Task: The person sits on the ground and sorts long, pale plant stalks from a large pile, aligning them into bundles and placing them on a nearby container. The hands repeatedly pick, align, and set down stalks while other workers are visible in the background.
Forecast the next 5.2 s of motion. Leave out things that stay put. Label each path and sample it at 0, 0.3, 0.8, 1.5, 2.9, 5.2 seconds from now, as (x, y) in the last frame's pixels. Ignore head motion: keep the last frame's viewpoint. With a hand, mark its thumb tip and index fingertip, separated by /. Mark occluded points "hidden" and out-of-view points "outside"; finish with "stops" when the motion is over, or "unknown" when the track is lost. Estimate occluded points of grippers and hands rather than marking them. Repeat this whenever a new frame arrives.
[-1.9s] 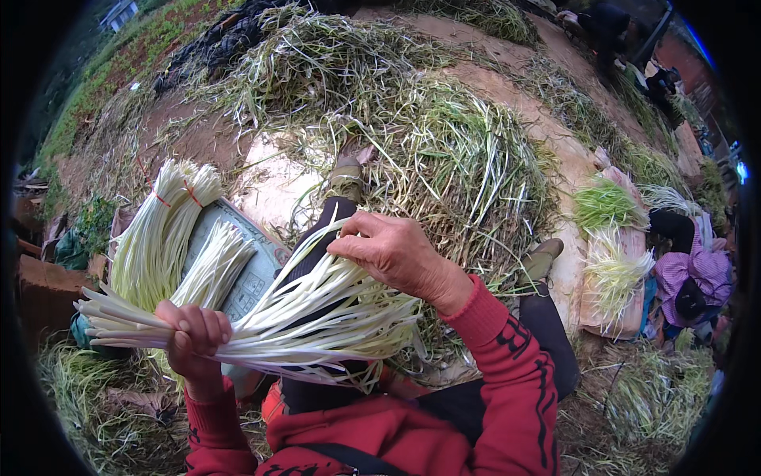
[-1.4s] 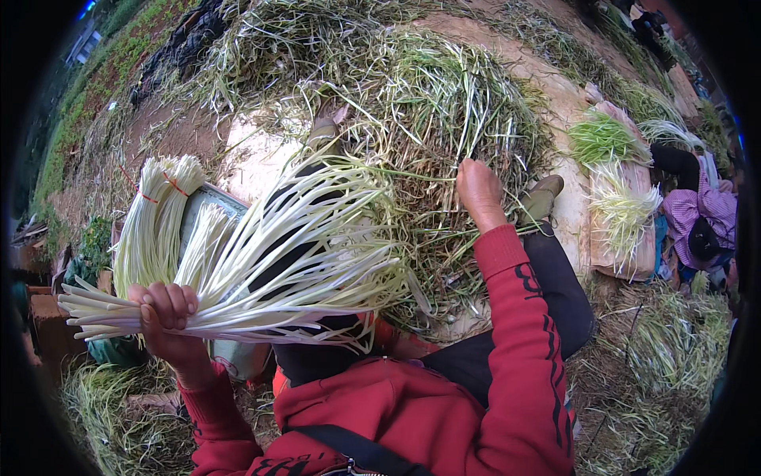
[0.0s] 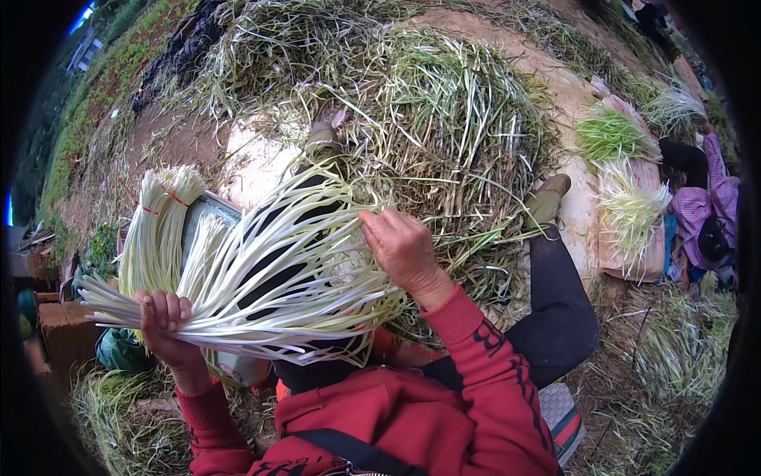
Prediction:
bunch of long pale stalks: (244, 312) (242, 305) (241, 308) (270, 156) (357, 24) (217, 293)
left hand: (142, 301)/(147, 303) (143, 299)/(149, 305) (142, 309)/(150, 312) (214, 12)/(212, 38) unknown
right hand: (370, 227)/(366, 212) (370, 228)/(366, 219) (355, 166)/(347, 147) (341, 247)/(350, 205) (462, 254)/(476, 229) (381, 309)/(379, 274)

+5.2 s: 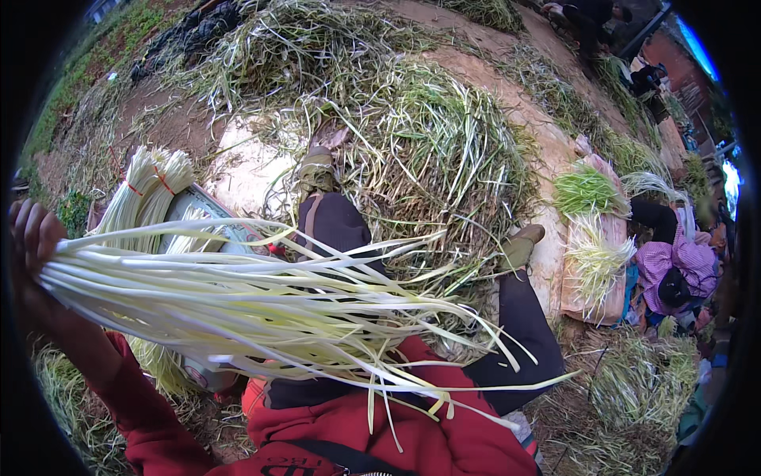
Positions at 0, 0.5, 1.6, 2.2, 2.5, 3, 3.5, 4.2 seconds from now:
bunch of long pale stalks: (226, 297) (402, 226) (408, 300) (278, 217) (228, 274) (209, 306) (230, 300) (240, 302)
right hand: (354, 328)/(355, 294) (520, 278)/(527, 214) (407, 201)/(448, 132) (241, 278)/(287, 178) (337, 312)/(341, 277) (334, 307)/(335, 283) (282, 306)/(282, 296) (295, 309)/(302, 300)

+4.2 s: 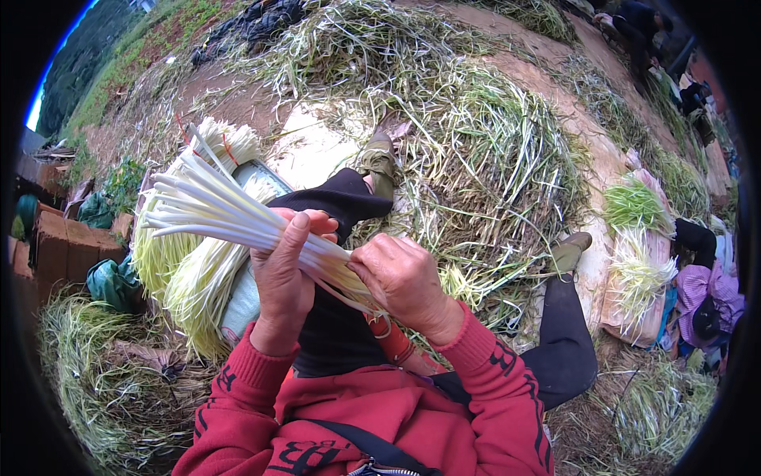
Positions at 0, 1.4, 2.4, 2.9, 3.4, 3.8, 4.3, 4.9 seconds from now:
bunch of long pale stalks: (303, 250) (323, 204) (250, 253) (242, 255) (242, 255) (242, 271) (246, 279) (239, 279)
thin white stalk strip: hidden (557, 113) (411, 234) (337, 246) (363, 241) (385, 236) (415, 229) hidden
left hand: (301, 218)/(294, 214) (352, 195)/(346, 200) (152, 254)/(159, 264) (143, 257)/(151, 265) (96, 250)/(110, 247) (123, 270)/(131, 281) (136, 280)/(144, 290) (132, 273)/(142, 285)
right hand: (354, 268)/(363, 259) (688, 149)/(683, 140) (355, 249)/(357, 240) (305, 257)/(307, 250) (444, 219)/(443, 226) (523, 246)/(521, 264) (375, 246)/(376, 234) (316, 228)/(319, 226)

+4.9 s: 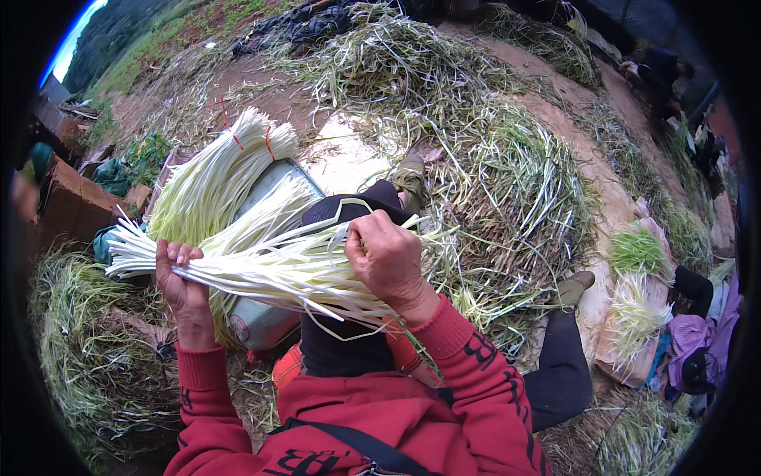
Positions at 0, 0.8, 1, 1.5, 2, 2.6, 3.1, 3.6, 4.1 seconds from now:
bunch of long pale stalks: (268, 268) (290, 269) (314, 259) (364, 162) (307, 234) (291, 221) (277, 271) (274, 278) (277, 280)
left hand: (157, 241)/(166, 254) (178, 224)/(184, 239) (192, 194)/(198, 208) (218, 64)/(220, 87) (185, 186)/(190, 175) (162, 166)/(167, 181) (161, 255)/(168, 266) (165, 246)/(170, 254) (166, 242)/(172, 249)
right hand: (362, 230)/(367, 228) (393, 221)/(397, 221) (476, 226)/(478, 227) (412, 312)/(419, 305) (432, 271)/(443, 247) (379, 307)/(387, 282) (459, 321)/(465, 312) (383, 255)/(363, 235) (396, 241)/(396, 234)

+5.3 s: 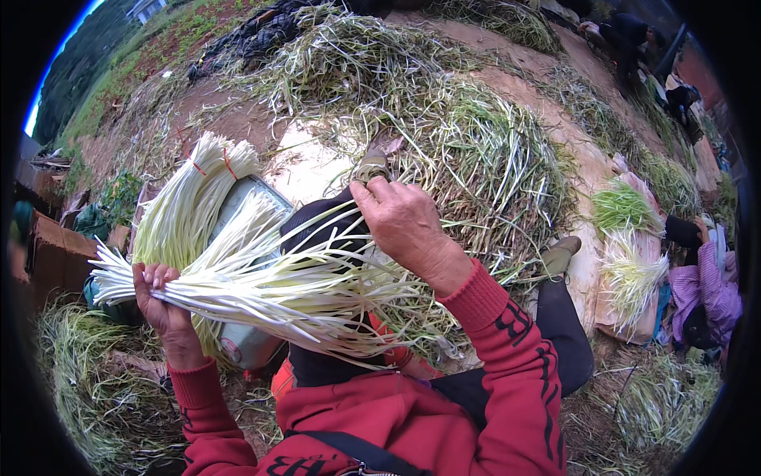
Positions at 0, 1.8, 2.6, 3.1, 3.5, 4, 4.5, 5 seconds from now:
bunch of long pale stalks: (250, 292) (221, 234) (237, 270) (244, 281) (243, 282) (249, 277) stops
left hand: (134, 266)/(142, 277) (70, 215)/(76, 233) (121, 284)/(128, 294) (130, 285)/(138, 294) stops
right hand: (370, 207)/(365, 193) (454, 273)/(457, 280) (354, 334)/(356, 325) (350, 320)/(337, 308) (323, 327)/(320, 316) (321, 330)/(320, 323) (342, 319)/(340, 311) (328, 337)/(326, 331)

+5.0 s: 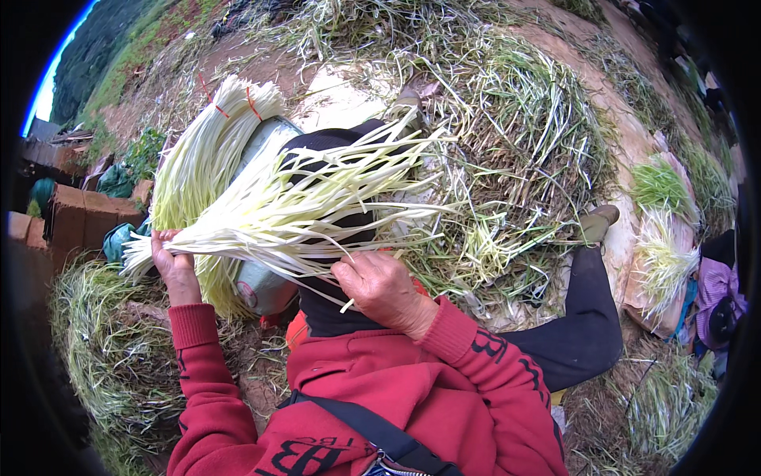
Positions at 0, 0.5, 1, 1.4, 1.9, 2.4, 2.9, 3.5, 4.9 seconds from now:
bunch of long pale stalks: (271, 218) (273, 222) (276, 220) (281, 223) (281, 229) (277, 230) (265, 230) (257, 224) (257, 245)
left hand: (152, 228)/(159, 237) (154, 228)/(161, 237) (154, 224)/(160, 233) (159, 220)/(165, 229) (158, 212)/(164, 222) (158, 212)/(163, 221) (146, 214)/(151, 224) (134, 209)/(142, 220) (147, 227)/(154, 239)
right hand: (346, 278)/(344, 271) (439, 247)/(440, 242) (375, 239)/(359, 232) (387, 238)/(380, 253) (445, 191)/(446, 177) (381, 206)/(380, 203) (491, 226)/(492, 211) (342, 192)/(340, 181) (414, 188)/(392, 167)

